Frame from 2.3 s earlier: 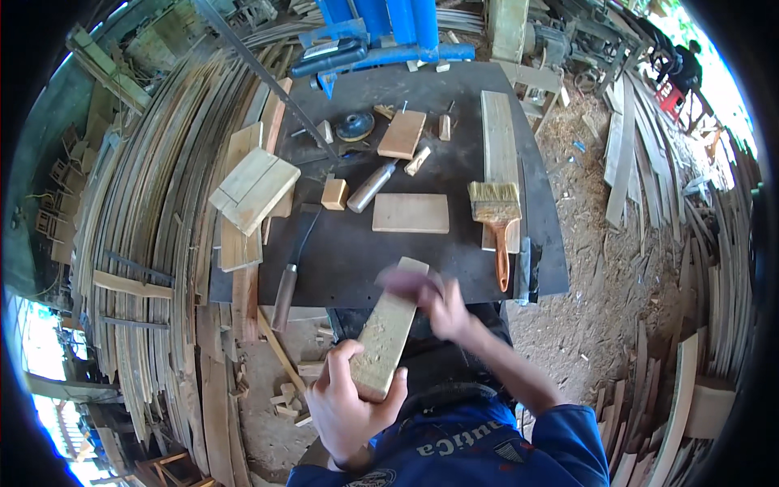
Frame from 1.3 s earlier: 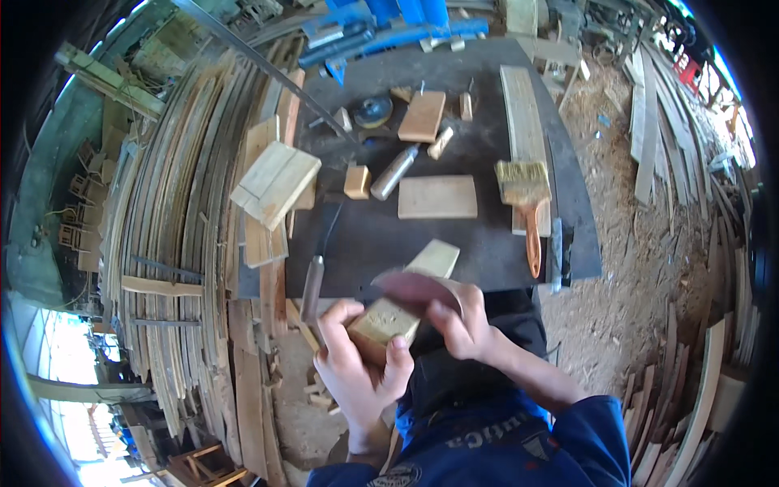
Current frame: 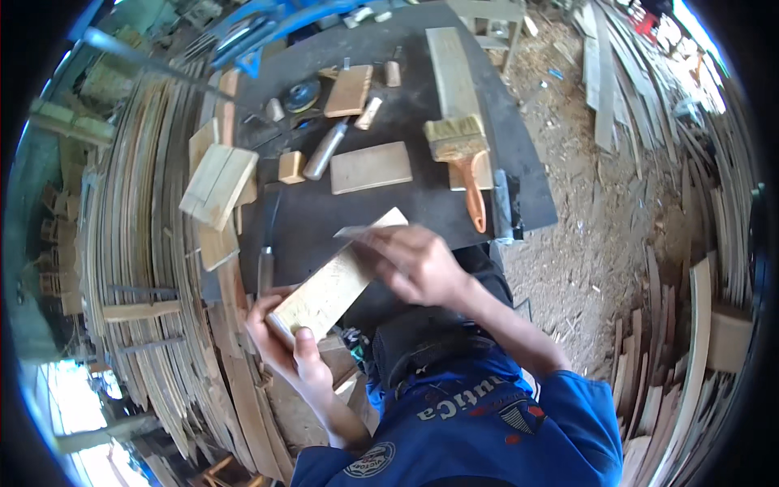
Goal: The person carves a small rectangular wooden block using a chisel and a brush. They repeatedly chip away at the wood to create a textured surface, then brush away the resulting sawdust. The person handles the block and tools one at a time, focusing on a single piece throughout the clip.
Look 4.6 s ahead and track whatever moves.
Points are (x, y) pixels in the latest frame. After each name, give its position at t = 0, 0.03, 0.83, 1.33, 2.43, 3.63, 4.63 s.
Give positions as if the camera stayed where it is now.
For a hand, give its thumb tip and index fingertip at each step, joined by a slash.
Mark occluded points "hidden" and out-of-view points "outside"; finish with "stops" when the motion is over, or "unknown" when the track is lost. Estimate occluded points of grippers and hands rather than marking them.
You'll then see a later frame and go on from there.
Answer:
long rectangular wooden block: (337, 280) (329, 279) (328, 280) (359, 255) (368, 252) (343, 242) (340, 245)
wide chisel with wooden handle: (267, 250) (267, 250) (267, 250) (278, 250) (428, 369) (420, 396) (393, 369)
round sandpaper disc: (365, 240) (375, 234) (374, 224) stops
left hand: (306, 328)/(276, 296) (298, 327)/(272, 296) (339, 310)/(328, 299) (352, 279)/(385, 264) (359, 280)/(399, 261) (326, 264)/(364, 245) (336, 267)/(369, 251)
right hand: (384, 269)/(370, 238) (392, 251)/(383, 222) (266, 258)/(248, 249) (276, 274)/(262, 274) (452, 481)/(482, 467) outside (399, 446)/(422, 448)

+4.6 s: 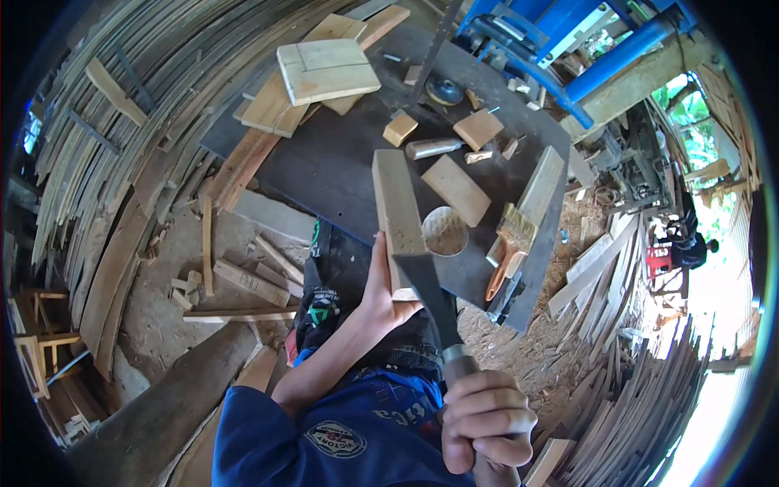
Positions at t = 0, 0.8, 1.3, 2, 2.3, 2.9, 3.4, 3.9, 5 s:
wide chisel with wooden handle: (456, 356) (458, 363) (447, 289) (454, 333) (455, 348) (447, 366) (457, 335) (457, 357) (458, 375)
left hand: (377, 233)/(421, 247) (379, 235)/(423, 250) (381, 232)/(426, 243) (373, 219)/(417, 232) stops
right hand: (451, 424)/(479, 428) (446, 431)/(471, 437) (432, 371)/(460, 372) (442, 409)/(468, 411) (426, 412)/(450, 415) (426, 426)/(450, 432) (442, 408)/(472, 413) (445, 443)/(471, 444) (443, 439)/(468, 441)

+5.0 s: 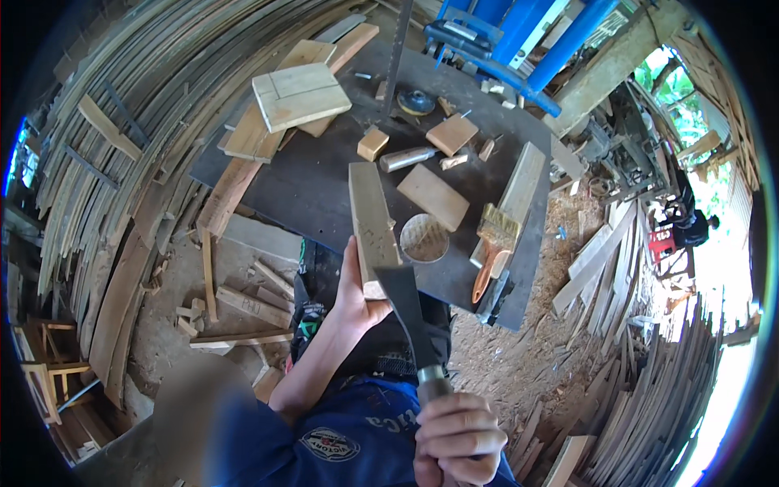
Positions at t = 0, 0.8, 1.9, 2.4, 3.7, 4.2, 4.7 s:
long rectangular wooden block: (374, 228) (372, 231) (369, 217) (391, 212) (392, 209) (389, 208) (398, 207)
wide chisel with wooden handle: (431, 375) (415, 308) (491, 311) (528, 305) (581, 331) (574, 347) (537, 335)
left hand: (352, 237)/(389, 242) (354, 241)/(396, 250) (379, 268)/(361, 214) (415, 206)/(393, 164) (397, 173)/(391, 161) (406, 174)/(397, 161) (406, 177)/(394, 164)
right hand: (417, 439)/(444, 441) (410, 379)/(433, 382) (520, 352)/(559, 291) (560, 295)/(608, 300) (647, 352)/(662, 346) (572, 363)/(589, 353) (568, 363)/(594, 368)

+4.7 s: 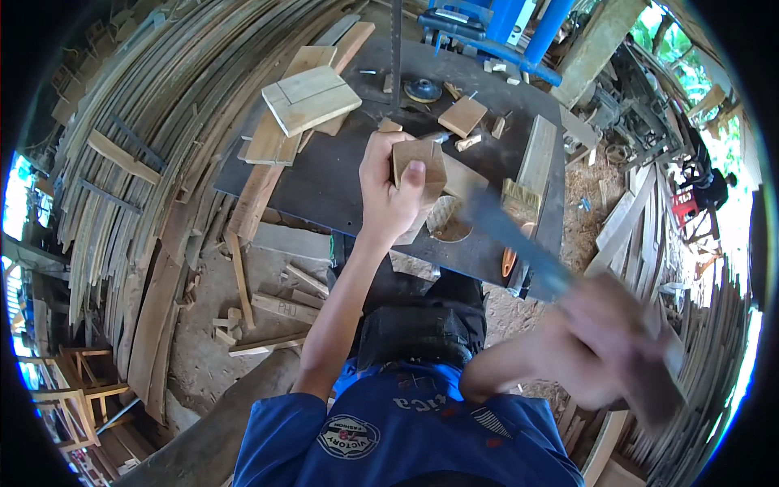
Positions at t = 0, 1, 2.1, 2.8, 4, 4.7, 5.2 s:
long rectangular wooden block: (420, 187) (411, 187) (404, 195) (416, 197) (428, 196) (410, 198) (409, 197)
wide chisel with wooden handle: (562, 286) (542, 272) (563, 183) (555, 144) (597, 230) (553, 235) (573, 267)
left hand: (423, 157)/(410, 148) (416, 150)/(406, 145) (406, 155)/(404, 141) (414, 161)/(411, 147) (419, 156)/(412, 143) (416, 161)/(408, 146) (409, 157)/(402, 141)
right hand: (596, 312)/(620, 313) (598, 315)/(624, 322) (645, 90)/(659, 109) (614, 15)/(616, 49) (673, 187)/(671, 196) (619, 206)/(658, 192) (653, 283)/(665, 287)

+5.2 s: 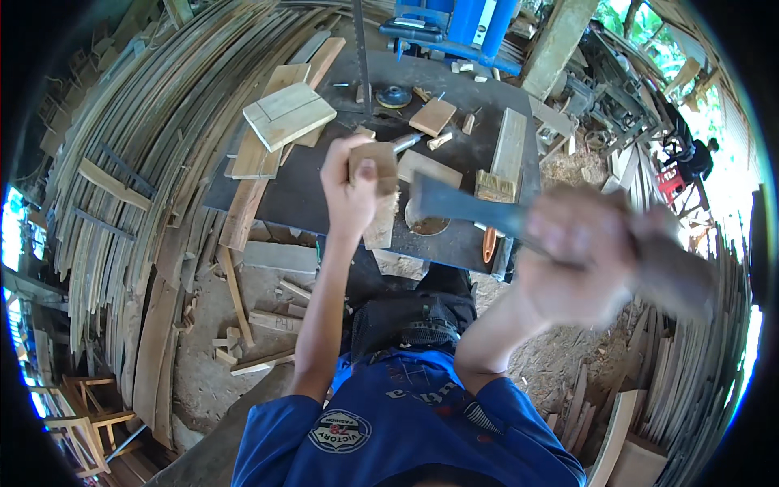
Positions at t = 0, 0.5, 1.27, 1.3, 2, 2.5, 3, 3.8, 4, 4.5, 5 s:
long rectangular wooden block: (380, 192) (385, 194) (391, 197) (386, 195) (360, 231) (417, 253) (370, 232) (370, 226) (368, 222) stops
wide chisel with wooden handle: (521, 222) (523, 233) (449, 208) (451, 214) (490, 247) (508, 250) (513, 238) (421, 274) (419, 288) (431, 295) (456, 313)
left hand: (375, 156)/(370, 143) (382, 161)/(375, 149) (392, 163)/(385, 150) (386, 165)/(379, 150) (323, 263)/(328, 233) (395, 262)/(396, 260) (356, 249)/(390, 241) (351, 244)/(386, 245) (350, 236)/(387, 237) (350, 235)/(394, 240) (347, 231)/(388, 232)
right hand: (608, 226)/(619, 225) (595, 233)/(601, 243) (445, 210)/(469, 193) (432, 212)/(455, 194) (530, 285)/(568, 242) (576, 278)/(602, 254) (560, 225)/(587, 206) (454, 339)/(474, 320) (459, 350)/(471, 336) (455, 342)/(454, 302) (476, 347)/(471, 318)

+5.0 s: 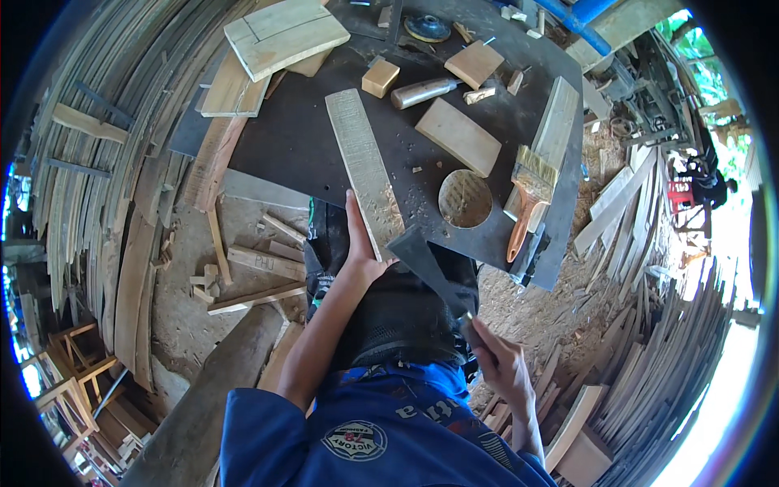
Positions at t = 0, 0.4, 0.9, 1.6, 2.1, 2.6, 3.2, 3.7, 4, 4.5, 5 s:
long rectangular wooden block: (365, 174) (369, 177) (374, 171) (371, 168) (371, 169) (371, 169) (372, 153) (368, 159) (375, 155) (378, 163) (378, 173)
wide chisel with wooden handle: (465, 319) (473, 342) (465, 324) (465, 328) (498, 267) (501, 148) stops
round sandpaper disc: (465, 198) (465, 198) (465, 198) (465, 198) (465, 198) (465, 198) (404, 197) (410, 180) (410, 186) (408, 199) (448, 198)
left hand: (343, 190)/(395, 193) (342, 194)/(394, 206) (352, 185)/(399, 193) (346, 183)/(391, 193) (390, 227)/(345, 179) (386, 169)/(368, 133) (382, 116)/(362, 79) (381, 116)/(362, 81) (386, 114)/(370, 80) (384, 110)/(363, 77) (361, 139)/(359, 133)
right hand: (477, 351)/(478, 321) (480, 369)/(483, 342) (473, 351)/(476, 322) (473, 356)/(479, 327) (479, 312)/(503, 276) (451, 190)/(472, 158) (375, 211)/(384, 167) (364, 216)/(371, 169) (356, 232)/(364, 184) (366, 230)/(368, 189) (426, 209)/(432, 172)

